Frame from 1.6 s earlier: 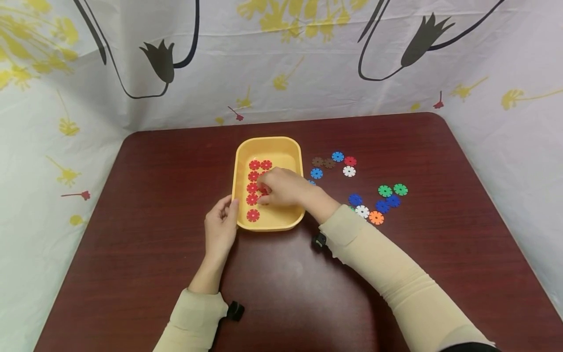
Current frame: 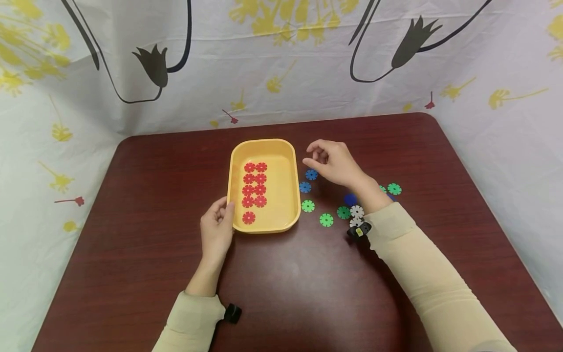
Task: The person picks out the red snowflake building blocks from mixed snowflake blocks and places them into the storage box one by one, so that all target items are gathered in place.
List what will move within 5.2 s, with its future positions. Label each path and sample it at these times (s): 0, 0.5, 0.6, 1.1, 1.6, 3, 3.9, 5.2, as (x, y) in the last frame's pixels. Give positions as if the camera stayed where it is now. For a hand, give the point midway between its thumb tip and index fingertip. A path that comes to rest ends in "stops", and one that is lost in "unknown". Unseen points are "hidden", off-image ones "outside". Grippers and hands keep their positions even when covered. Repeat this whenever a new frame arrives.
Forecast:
red snowflake block: (344, 161) (344, 161) (344, 161) (344, 161) (344, 161) (345, 161) (329, 156) (299, 160)
right hand: (311, 158) (326, 155) (329, 155) (339, 158) (347, 161) (348, 163) (333, 158) (302, 164)

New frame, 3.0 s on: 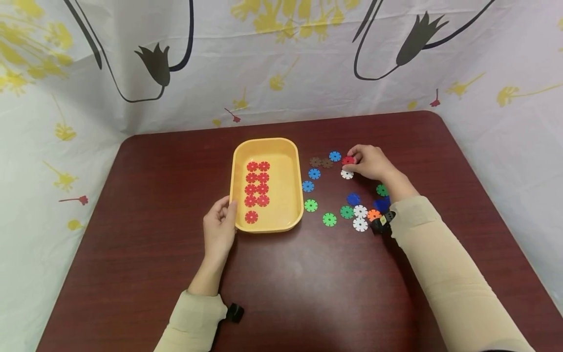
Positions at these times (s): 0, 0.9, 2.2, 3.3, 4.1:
red snowflake block: (348, 160) (333, 155) (302, 159) (275, 179) (264, 199)
right hand: (351, 162) (336, 157) (305, 163) (277, 182) (266, 203)

